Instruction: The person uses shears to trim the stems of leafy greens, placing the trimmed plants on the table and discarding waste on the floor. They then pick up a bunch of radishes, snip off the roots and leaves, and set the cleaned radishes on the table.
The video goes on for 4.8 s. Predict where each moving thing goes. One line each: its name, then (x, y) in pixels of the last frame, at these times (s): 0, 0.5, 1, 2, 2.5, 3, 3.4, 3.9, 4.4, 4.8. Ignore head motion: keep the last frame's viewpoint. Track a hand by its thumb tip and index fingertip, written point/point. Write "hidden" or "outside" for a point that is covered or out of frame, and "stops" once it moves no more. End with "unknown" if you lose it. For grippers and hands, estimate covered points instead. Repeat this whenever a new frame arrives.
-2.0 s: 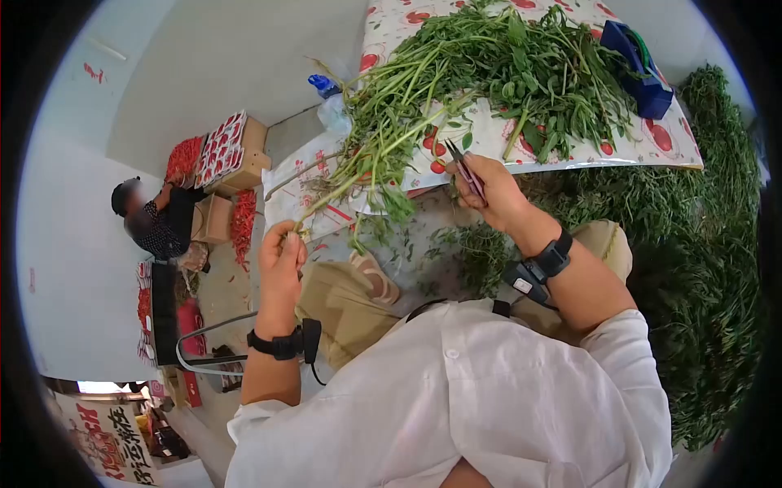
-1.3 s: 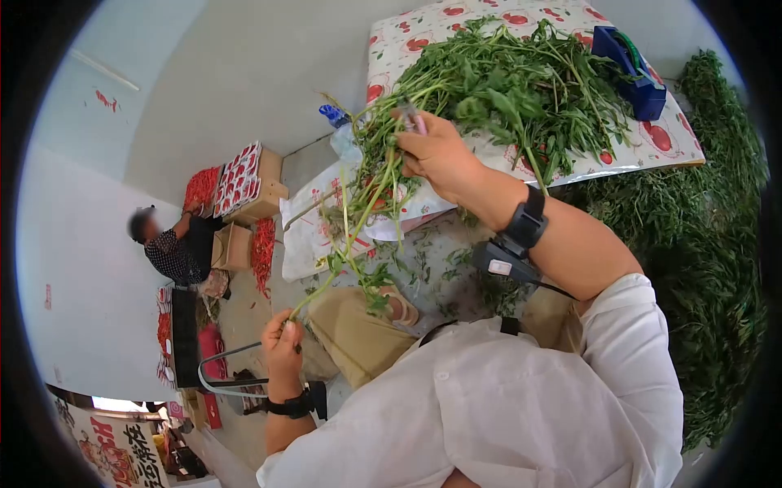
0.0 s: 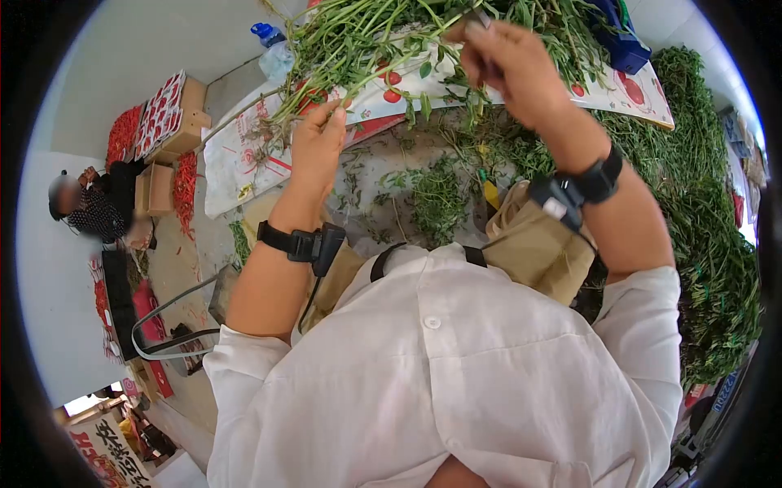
small purple-handled shears: (481, 27) (489, 73) (493, 22) (447, 27) (466, 27) (461, 16) (455, 8) outside (453, 7) outside
long green plant stem: (393, 66) (393, 55) (370, 64) (346, 77) (325, 44) outside outside (233, 4) outside outside
left hand: (343, 110)/(348, 104) (299, 142)/(301, 131) (245, 178)/(249, 165) (209, 189)/(213, 176) (221, 139)/(230, 127) (271, 44)/(285, 31) (247, 67)/(262, 54) (173, 123)/(184, 104) (292, 7)/outside outside
right hand: (475, 29)/(454, 39) (489, 51)/(466, 59) (494, 3)/(474, 15) (443, 9)/(431, 23) (464, 8)/(452, 21) (452, 19)/(444, 22) (436, 10)/(429, 4) outside outside/(432, 15) outside

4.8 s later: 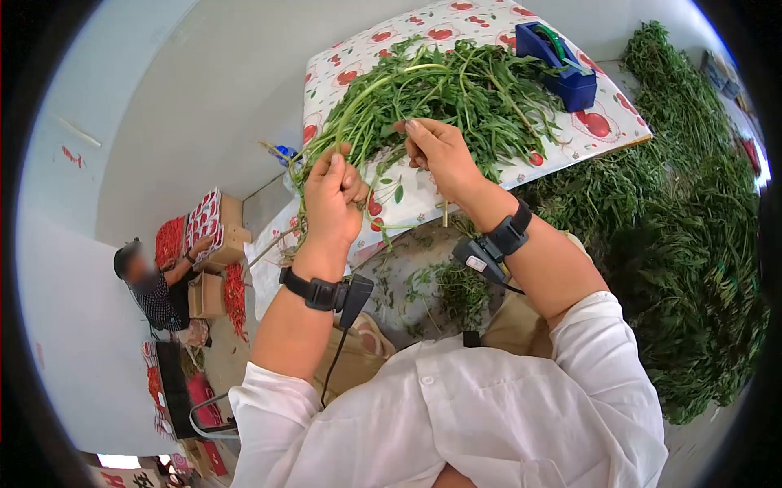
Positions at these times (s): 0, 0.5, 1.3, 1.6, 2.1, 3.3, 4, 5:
small purple-handled shears: (408, 128) (422, 124) (436, 132) (433, 139) (442, 130) (428, 157) (446, 135) (447, 147)
long green plant stem: (370, 88) (313, 26) (418, 114) (408, 105) (409, 106) (420, 97) (454, 100) (458, 107)
left hand: (333, 154)/(346, 148) (311, 99)/(323, 86) (346, 159)/(354, 148) (339, 158)/(345, 147) (339, 158)/(344, 147) (354, 146)/(352, 131) (417, 152)/(419, 136) (408, 136)/(410, 131)
right hand: (409, 123)/(394, 132) (426, 121)/(409, 126) (435, 120)/(421, 133) (433, 126)/(420, 139) (445, 116)/(429, 128) (426, 135)/(414, 146) (449, 108)/(435, 118) (446, 133)/(436, 144)

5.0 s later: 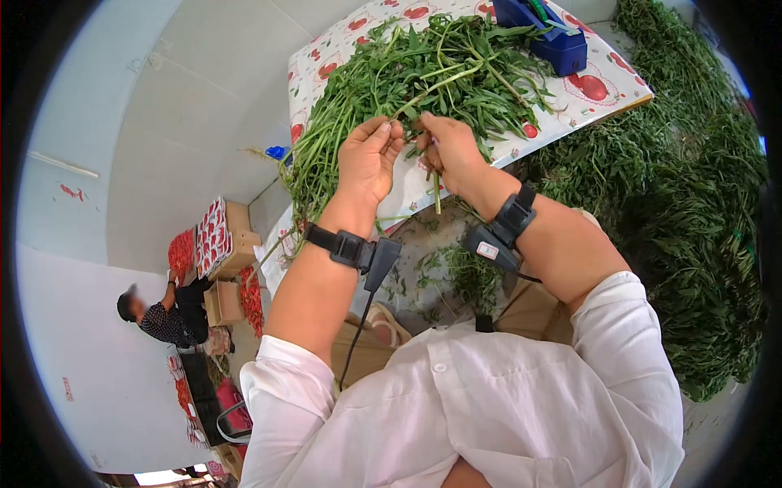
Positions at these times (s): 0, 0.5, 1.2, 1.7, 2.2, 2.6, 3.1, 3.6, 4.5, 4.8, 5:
small purple-handled shears: (428, 131) (404, 124) (401, 86) (431, 80) (465, 103) (437, 128) (449, 92) (438, 111) (391, 139) (397, 138) (402, 125)
branching leafy green stem: hidden hidden hidden hidden hidden hidden hidden hidden (291, 176) (366, 208) (383, 199)
pile of leafy greens: (467, 76) (467, 76) (467, 76) (467, 76) (446, 82) (441, 72) (439, 55) (462, 61) stops
left hand: (384, 125)/(386, 119) (381, 115)/(381, 111) (387, 93)/(385, 89) (419, 244)/(423, 241) (421, 302)/(421, 295) (407, 297)/(407, 290) (346, 247)/(342, 239) (345, 213)/(336, 208) (283, 244)/(286, 231) (336, 271)/(335, 259) (351, 278)/(351, 260)
right hand: (425, 115)/(416, 129) (409, 128)/(402, 134) (406, 90)/(406, 93) (430, 82)/(434, 97) (455, 115)/(478, 100) (443, 134)/(440, 113) (447, 100)/(454, 81) (436, 117)/(445, 103) (382, 151)/(390, 162) (386, 138)/(381, 142) (385, 135)/(384, 138)

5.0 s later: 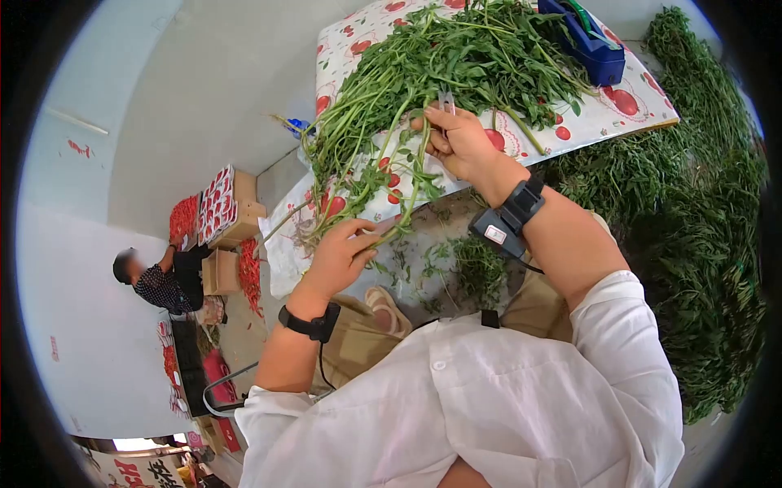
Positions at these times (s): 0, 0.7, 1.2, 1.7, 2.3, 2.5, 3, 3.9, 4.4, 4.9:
small purple-handled shears: (446, 106) (434, 108) (478, 74) (517, 71) (570, 72) (503, 99) (465, 98) (429, 132) (446, 107) (444, 120)
branching leafy green stem: (417, 177) (395, 124) (331, 109) (345, 94) (371, 83) (390, 96) (423, 99) (401, 133) (423, 118) (369, 138)
left hand: (371, 254)/(374, 236) (379, 159)/(392, 161) (290, 148)/(311, 139) (322, 121)/(343, 111) (352, 87)/(368, 90) (384, 86)/(398, 89) (422, 98)/(428, 97) (395, 76)/(408, 70) (402, 132)/(406, 132) (376, 156)/(386, 159)
right hand: (427, 113)/(425, 116) (422, 124)/(423, 120) (469, 75)/(471, 79) (483, 79)/(476, 88) (555, 57)/(538, 65) (501, 81)/(481, 96) (459, 79)/(442, 96) (408, 147)/(404, 145) (424, 112)/(419, 113) (444, 108)/(426, 122)

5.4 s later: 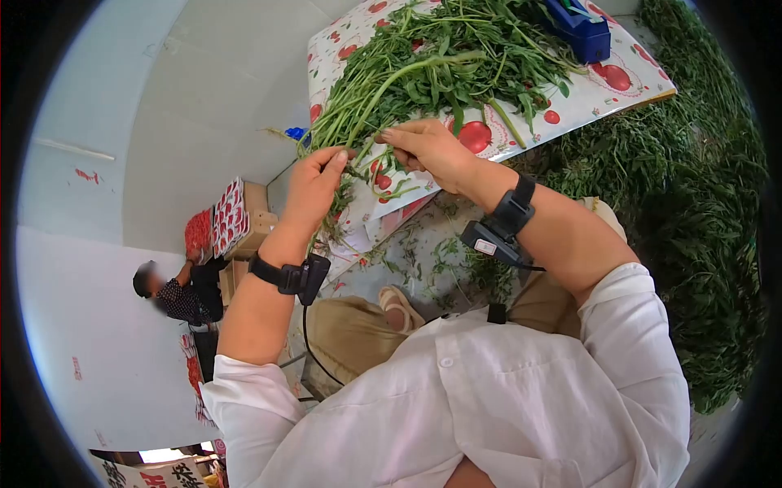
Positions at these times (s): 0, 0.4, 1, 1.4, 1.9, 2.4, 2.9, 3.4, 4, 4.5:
small purple-handled shears: (382, 134) (387, 114) (432, 72) (443, 75) (466, 67) (401, 115) (402, 104) (415, 95) (407, 135) (400, 66)
branching leafy green stem: (364, 117) (380, 102) (410, 86) (412, 101) (398, 110) (376, 76) (404, 61) (439, 63) (370, 92) (377, 66)
left hand: (344, 154)/(354, 156) (360, 133)/(365, 131) (395, 92)/(399, 94) (399, 107)/(400, 103) (367, 169)/(367, 165) (359, 119)/(370, 126) (387, 111)/(393, 120) (394, 103)/(398, 114) (352, 105)/(364, 111) (370, 80)/(382, 88)
right hand: (386, 132)/(379, 147) (393, 111)/(384, 123) (430, 71)/(424, 85) (416, 84)/(423, 93) (444, 67)/(437, 75) (403, 112)/(402, 133) (404, 101)/(401, 124) (416, 92)/(416, 117) (401, 111)/(393, 135) (400, 61)/(394, 85)

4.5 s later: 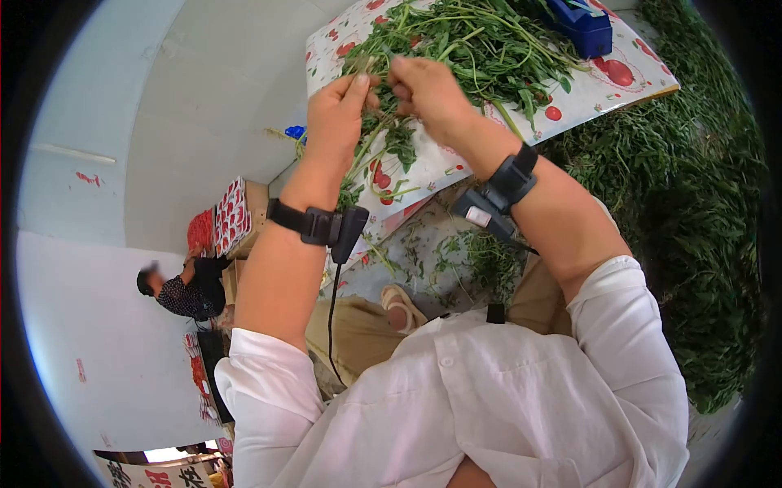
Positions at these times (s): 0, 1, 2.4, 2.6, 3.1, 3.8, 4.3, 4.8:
small purple-handled shears: (396, 63) (437, 92) (457, 75) (467, 73) (465, 72) (428, 79) (434, 85) (433, 88)
thin curved green stem: hidden hidden (379, 48) (368, 32) (466, 8) hidden hidden hidden
left hand: (366, 79)/(379, 86) (387, 221)/(385, 211) (348, 66)/(345, 78) (337, 24)/(334, 33) (393, 36)/(388, 36) (350, 187)/(337, 179) (332, 174)/(330, 169) (324, 211)/(319, 203)
right hand: (396, 59)/(391, 83) (425, 68)/(420, 88) (456, 61)/(440, 80) (467, 55)/(450, 74) (466, 59)/(449, 78) (430, 76)/(419, 97) stops

